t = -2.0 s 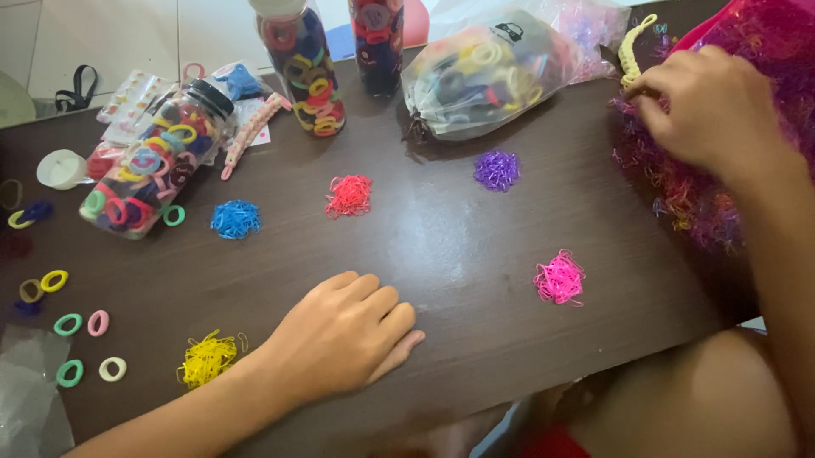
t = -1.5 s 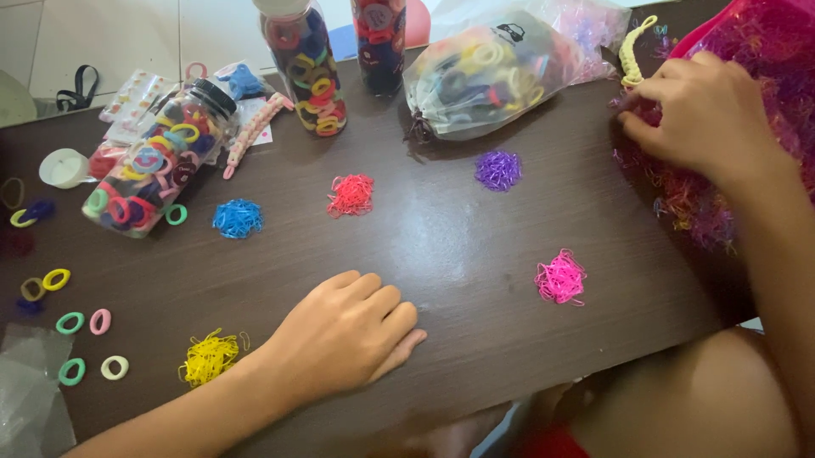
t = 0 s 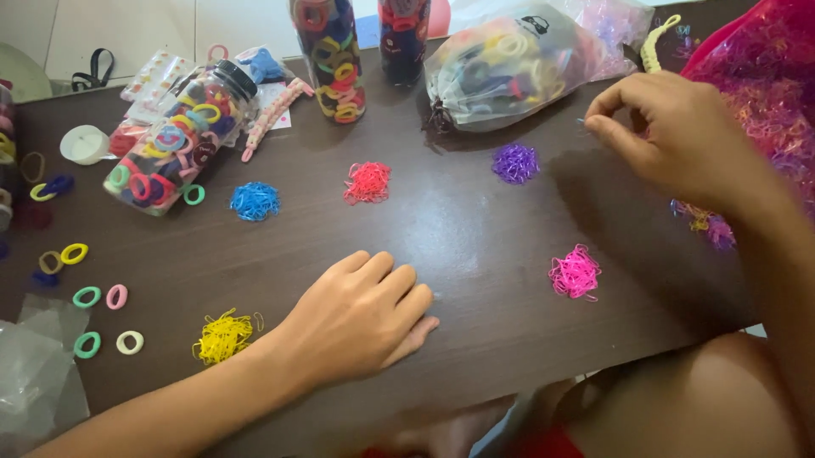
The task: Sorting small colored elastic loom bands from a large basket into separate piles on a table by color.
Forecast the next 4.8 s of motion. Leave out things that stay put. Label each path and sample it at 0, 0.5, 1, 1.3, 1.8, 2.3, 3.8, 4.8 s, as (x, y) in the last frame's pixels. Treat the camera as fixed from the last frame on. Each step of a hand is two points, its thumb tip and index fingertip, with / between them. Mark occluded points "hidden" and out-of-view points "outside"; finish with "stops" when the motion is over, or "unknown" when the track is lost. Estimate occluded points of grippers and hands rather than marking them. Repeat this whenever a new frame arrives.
left hand: (432, 314)/(408, 306) (430, 312)/(408, 304) (430, 313)/(408, 305) (429, 314)/(409, 306) (428, 316)/(406, 307) (429, 312)/(407, 303) (215, 173)/(216, 172) (424, 349)/(394, 346)
right hand: (600, 127)/(599, 119) (638, 129)/(647, 114) (643, 121)/(631, 101) (648, 118)/(631, 112) (649, 114)/(649, 100) (632, 104)/(626, 89) (483, 244)/(468, 214) (653, 125)/(658, 103)

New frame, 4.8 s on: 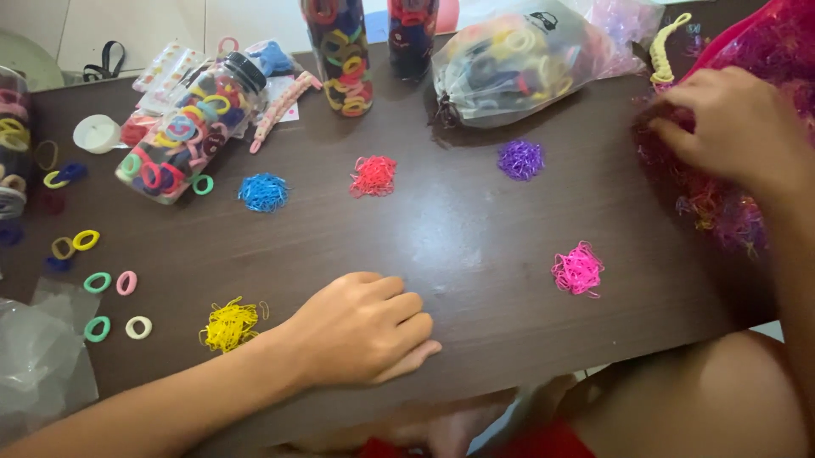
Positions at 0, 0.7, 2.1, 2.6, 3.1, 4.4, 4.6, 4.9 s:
right hand: (663, 123)/(669, 101) (578, 138)/(575, 128) unknown

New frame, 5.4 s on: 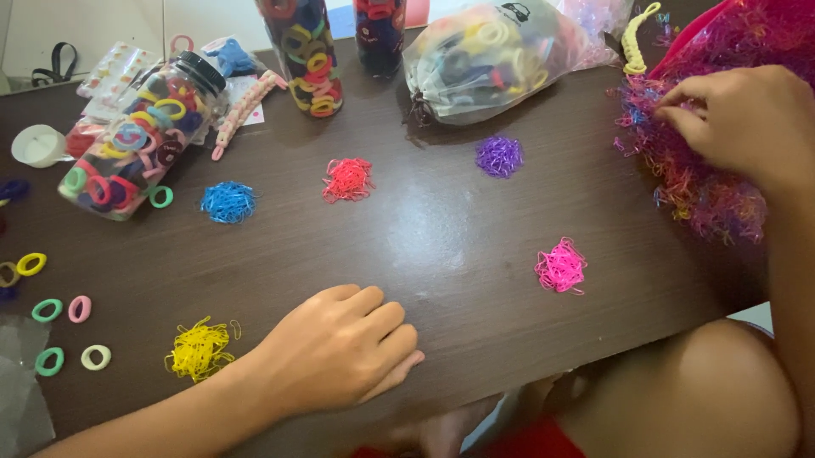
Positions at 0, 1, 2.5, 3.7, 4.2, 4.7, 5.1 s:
small pink loom band: hidden hidden hidden (616, 136) (568, 240) (567, 242) hidden
right hand: (670, 107)/(680, 99) (622, 129)/(619, 113) (632, 151)/(638, 125) (624, 145)/(627, 119) (590, 239)/(576, 233) (597, 264)/(569, 231) (578, 301)/(550, 262)

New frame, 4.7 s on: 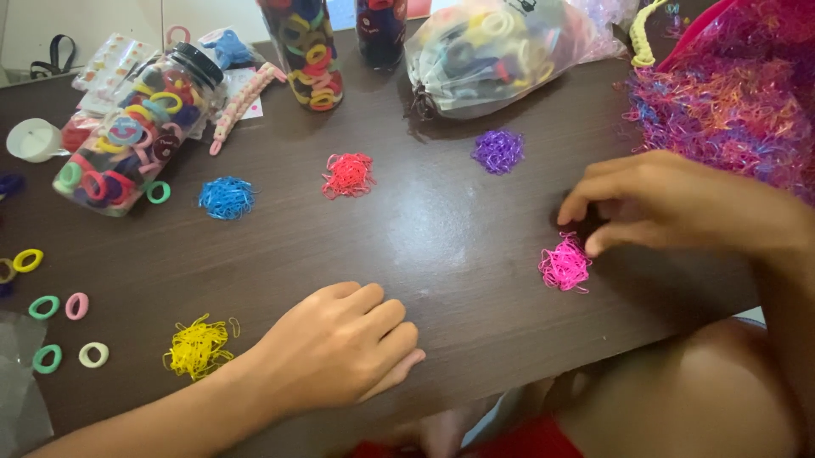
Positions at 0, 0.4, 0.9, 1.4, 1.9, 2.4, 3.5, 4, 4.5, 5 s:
pile of pink loom bands: (565, 265) (562, 269) (563, 271) (565, 272) (564, 273) (565, 268) (576, 279) stops
left hand: (416, 345)/(388, 345) (415, 350)/(387, 351) (416, 352)/(388, 352) (416, 351)/(388, 354) (417, 350)/(387, 353) (415, 351)/(387, 354) (416, 350)/(388, 351) (418, 413)/(393, 412) (427, 416)/(392, 412) (429, 419)/(396, 413)
right hand: (597, 258)/(569, 226) (578, 296)/(550, 257) (560, 298)/(547, 273) (553, 290)/(543, 280) (552, 302)/(538, 278) (545, 281)/(538, 275) (641, 150)/(641, 128) (638, 141)/(652, 129) (685, 90)/(693, 83) (681, 159)/(677, 140)

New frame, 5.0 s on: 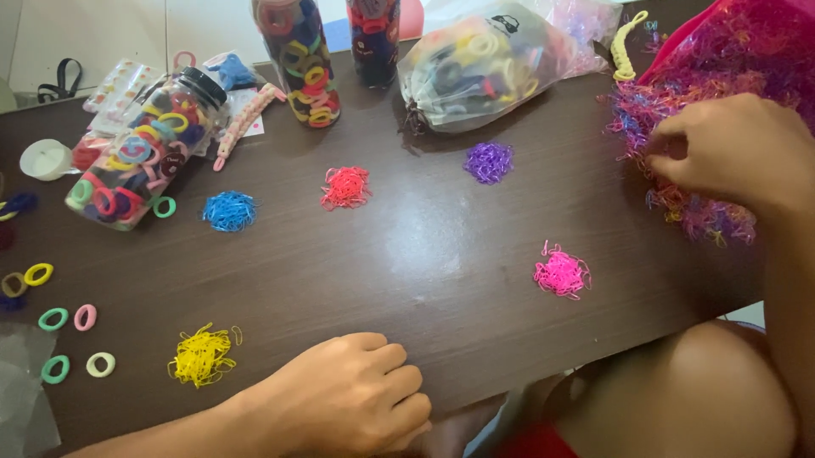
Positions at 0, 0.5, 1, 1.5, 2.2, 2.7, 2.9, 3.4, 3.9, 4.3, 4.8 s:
small blue loom band: hidden hidden hidden hidden hidden (420, 340) (418, 339) (414, 335) (412, 317) (410, 332) hidden
left hand: (428, 416)/(396, 411) (427, 417)/(393, 413) (428, 420)/(397, 411) (433, 384)/(430, 354) (408, 357)/(406, 355) (404, 347)/(408, 341) (408, 355)/(409, 344) (405, 332)/(406, 329) (395, 320)/(395, 317) (398, 325)/(401, 318) (269, 272)/(263, 269)
right hand: (669, 165)/(665, 146) (652, 179)/(663, 175) (639, 167)/(656, 171) (450, 339)/(465, 339) (434, 330)/(446, 343) (443, 321)/(453, 333) (433, 334)/(442, 338) (432, 323)/(435, 323) (438, 319)/(432, 303) (426, 317)/(429, 320) (478, 289)/(473, 293)

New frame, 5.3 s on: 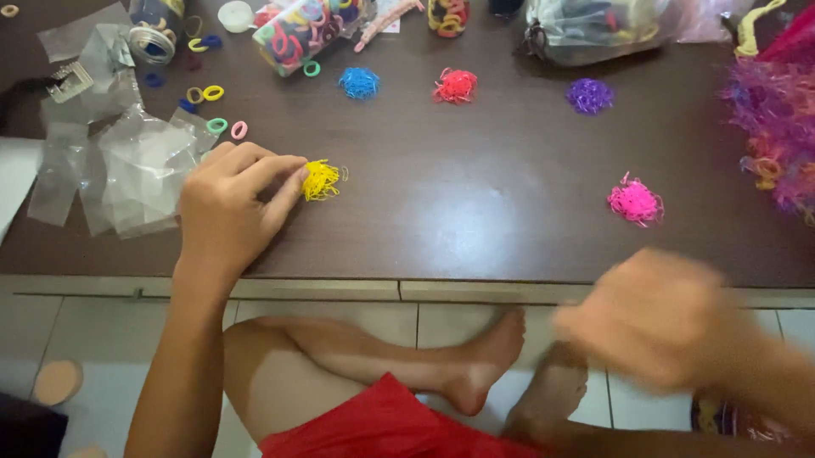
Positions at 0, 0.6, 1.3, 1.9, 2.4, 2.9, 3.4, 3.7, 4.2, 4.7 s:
left hand: (295, 171)/(297, 166) (330, 206)/(303, 129) (329, 210)/(299, 132) (314, 200)/(284, 110) (314, 204)/(280, 115) (299, 196)/(268, 116) (298, 197)/(272, 114) (306, 195)/(277, 111) (303, 173)/(270, 109) (643, 210)/(660, 183)
right hand: (572, 320)/(571, 322) (584, 399)/(601, 423) (486, 450)/(482, 441) (800, 161)/outside outside outside (810, 165)/outside (805, 169)/outside (802, 176)/(813, 167) (623, 230)/(626, 215)

